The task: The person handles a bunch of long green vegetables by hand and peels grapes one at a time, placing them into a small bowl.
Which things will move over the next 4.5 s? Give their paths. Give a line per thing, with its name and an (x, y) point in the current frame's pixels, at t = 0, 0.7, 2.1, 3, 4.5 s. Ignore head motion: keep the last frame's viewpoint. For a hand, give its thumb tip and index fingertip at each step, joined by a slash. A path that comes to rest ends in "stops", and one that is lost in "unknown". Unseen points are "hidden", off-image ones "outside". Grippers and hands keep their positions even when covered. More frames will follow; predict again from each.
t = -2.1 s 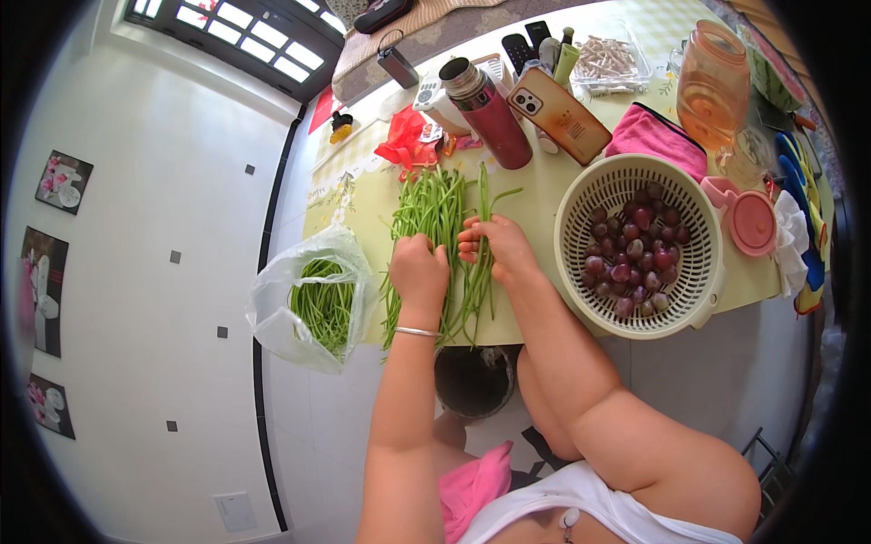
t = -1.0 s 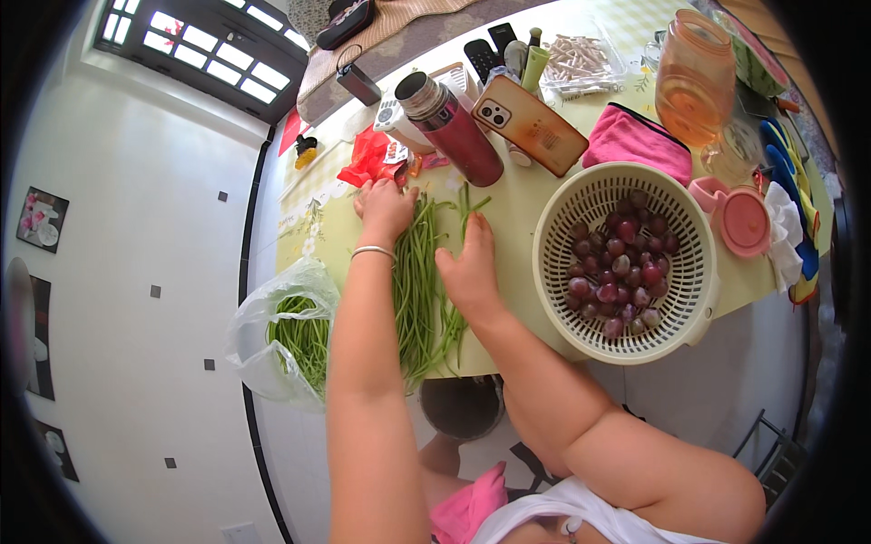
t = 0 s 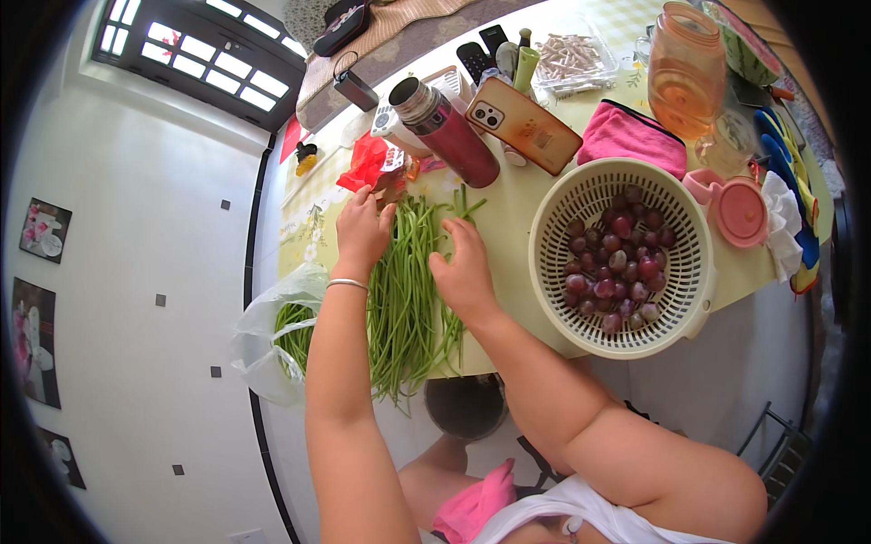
red and yellow snack packet: (389, 185) (318, 356) (279, 461) (276, 456) (456, 522)
left hand: (389, 206)/(374, 200) (371, 330)/(350, 288) (368, 409)/(354, 401) (367, 409)/(353, 409) (371, 542)/(360, 541)
right hand: (436, 254)/(450, 221) (393, 290)/(387, 252) (379, 401)/(359, 398) (374, 402)/(360, 400) (354, 528)/(354, 532)

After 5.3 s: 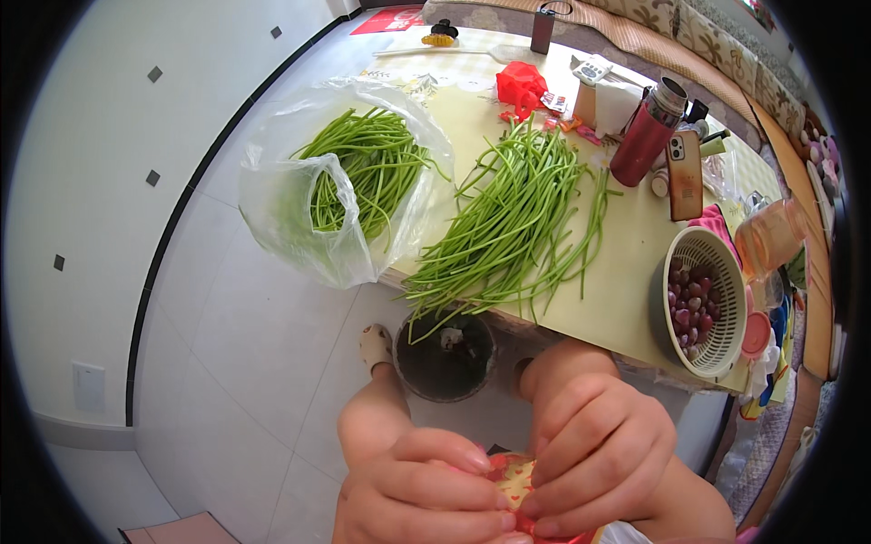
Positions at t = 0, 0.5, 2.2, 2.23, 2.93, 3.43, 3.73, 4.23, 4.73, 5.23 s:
red and yellow snack packet: (524, 500) (534, 489) (544, 170) (556, 157) (588, 118) (598, 118) stops
bunch of long green stems: (593, 228) (593, 228) (593, 228) (593, 228) (593, 228) (593, 228) (583, 236) (565, 218) (571, 247) (583, 240)
left hand: (515, 536)/(520, 541) (511, 501)/(525, 492) (490, 187)/(493, 185) (501, 173)/(504, 172) (563, 111)/(559, 109) (556, 160)/(549, 155) (576, 251)/(561, 240) (563, 231)/(556, 231) (557, 240)/(554, 233) (544, 265)/(547, 263)
right hand: (559, 513)/(544, 517) (572, 476)/(550, 478) (627, 206)/(597, 216) (630, 205)/(600, 214) (606, 199)/(576, 208) (636, 225)/(624, 213) (636, 222)/(631, 214) (600, 213)/(591, 208) (583, 213)/(574, 207) (598, 206)/(588, 206)

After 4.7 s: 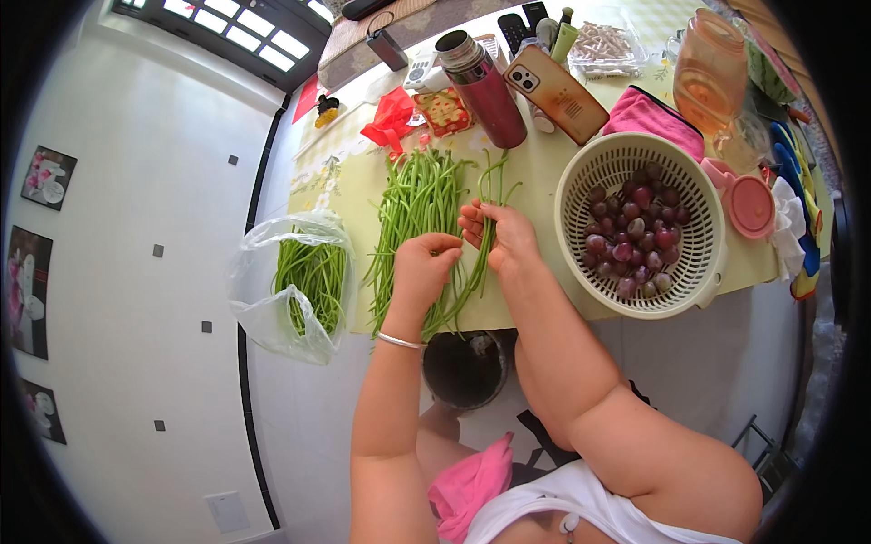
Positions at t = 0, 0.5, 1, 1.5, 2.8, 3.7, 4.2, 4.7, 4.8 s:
bunch of long green stems: (486, 242) (496, 229) (506, 233) (503, 232) (486, 237) (468, 234) (463, 226) (482, 230) (484, 234)
left hand: (458, 249)/(458, 243) (470, 271)/(472, 267) (443, 223)/(438, 223) (442, 227)/(427, 221) (441, 234)/(421, 224) (422, 211)/(421, 207) (440, 216)/(436, 199) (450, 231)/(449, 215) (432, 224)/(431, 214)
right hand: (482, 204)/(476, 202) (485, 192)/(478, 198) (474, 201)/(471, 199) (480, 199)/(480, 196) (460, 223)/(458, 213) (441, 229)/(437, 221) (442, 227)/(436, 218) (460, 206)/(462, 200) (462, 210)/(465, 203)

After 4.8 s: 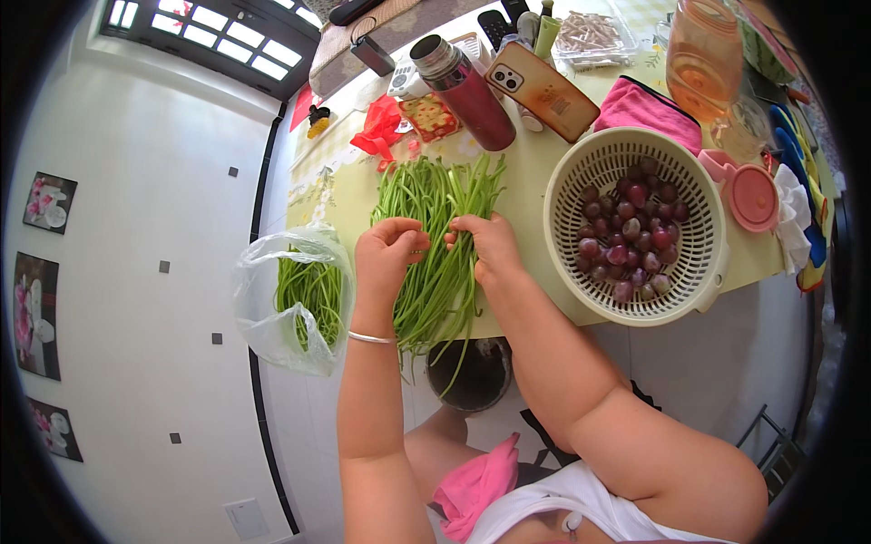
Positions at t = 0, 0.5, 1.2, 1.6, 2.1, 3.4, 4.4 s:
bunch of long green stems: (460, 254) (467, 256) (456, 254) (455, 258) (466, 271) (479, 264) (479, 268)
round black waste bin: (468, 373) (468, 373) (468, 373) (468, 373) (468, 373) (496, 369) (523, 387)
left hand: (421, 236)/(420, 225) (444, 251)/(420, 252) (439, 245)/(435, 239) (419, 258)/(416, 245) (344, 371)/(344, 368) (453, 376)/(453, 362) (466, 388)/(469, 386)
right hand: (451, 218)/(455, 210) (456, 217)/(466, 210) (445, 220)/(449, 210) (447, 223)/(452, 212) (459, 213)/(455, 212) (470, 194)/(464, 194) (462, 197)/(455, 195)

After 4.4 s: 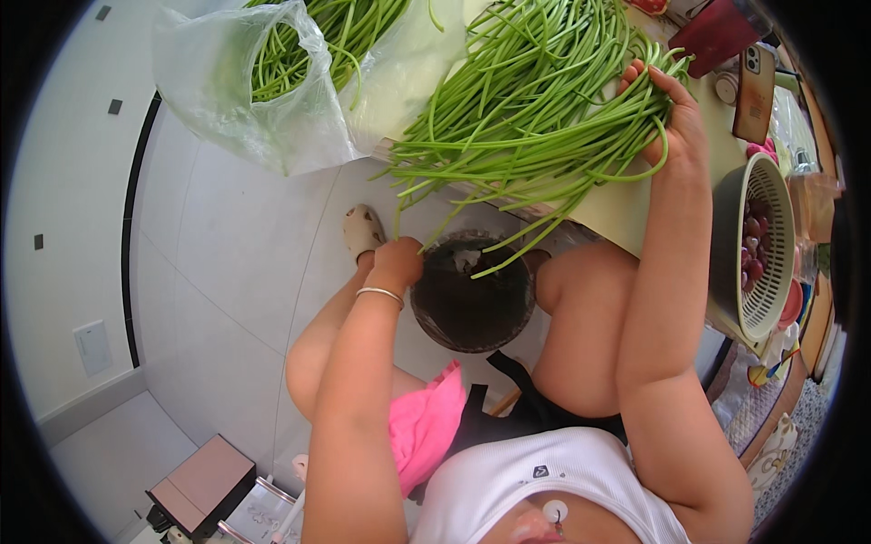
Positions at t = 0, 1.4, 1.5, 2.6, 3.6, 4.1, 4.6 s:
bunch of long green stems: (588, 143) (635, 144) (660, 133) (689, 115) hidden (171, 258) (321, 68)
left hand: (412, 261)/(413, 260) (549, 151)/(535, 91) (661, 174)/(657, 92) (642, 130)/(631, 66) unknown
right hand: (649, 71)/(636, 60) (653, 79)/(646, 79) (659, 72)/(651, 70) (651, 59)/(618, 46) (606, 44)/(530, 50) (550, 65)/(518, 63) (586, 55)/(560, 54)

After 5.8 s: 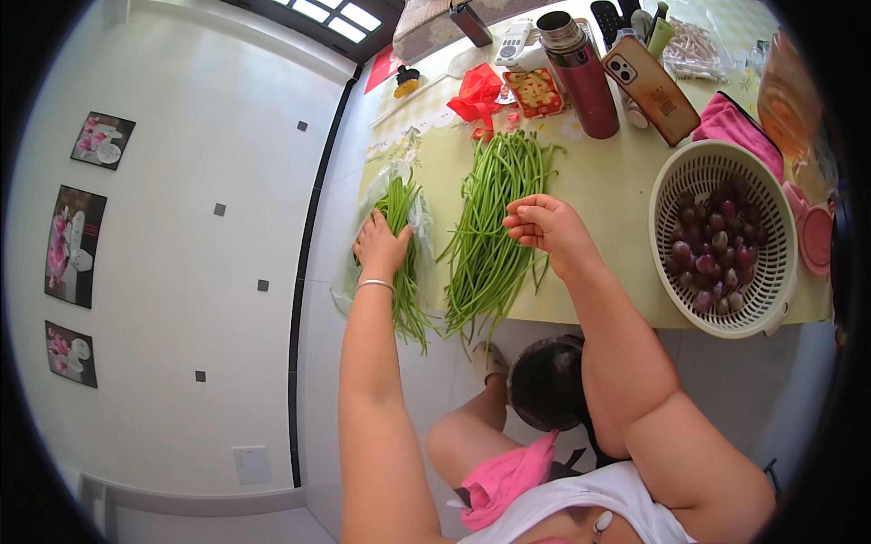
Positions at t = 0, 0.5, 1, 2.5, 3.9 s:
bunch of long green stems: (401, 256) (386, 276) stops
clear plastic bag of green stems: (385, 245) (370, 258) (342, 294) (360, 279) (381, 270)
purple grape: hidden hidden hidden (388, 308) (461, 349)
left hand: (412, 227)/(372, 207) (369, 271)/(366, 258) (389, 327)/(392, 324) (377, 337)/(378, 331) (465, 357)/(451, 342)
right hand: (523, 205)/(515, 207) (495, 236)/(490, 232) (461, 295)/(457, 286) (405, 311)/(397, 300) (464, 348)/(468, 341)

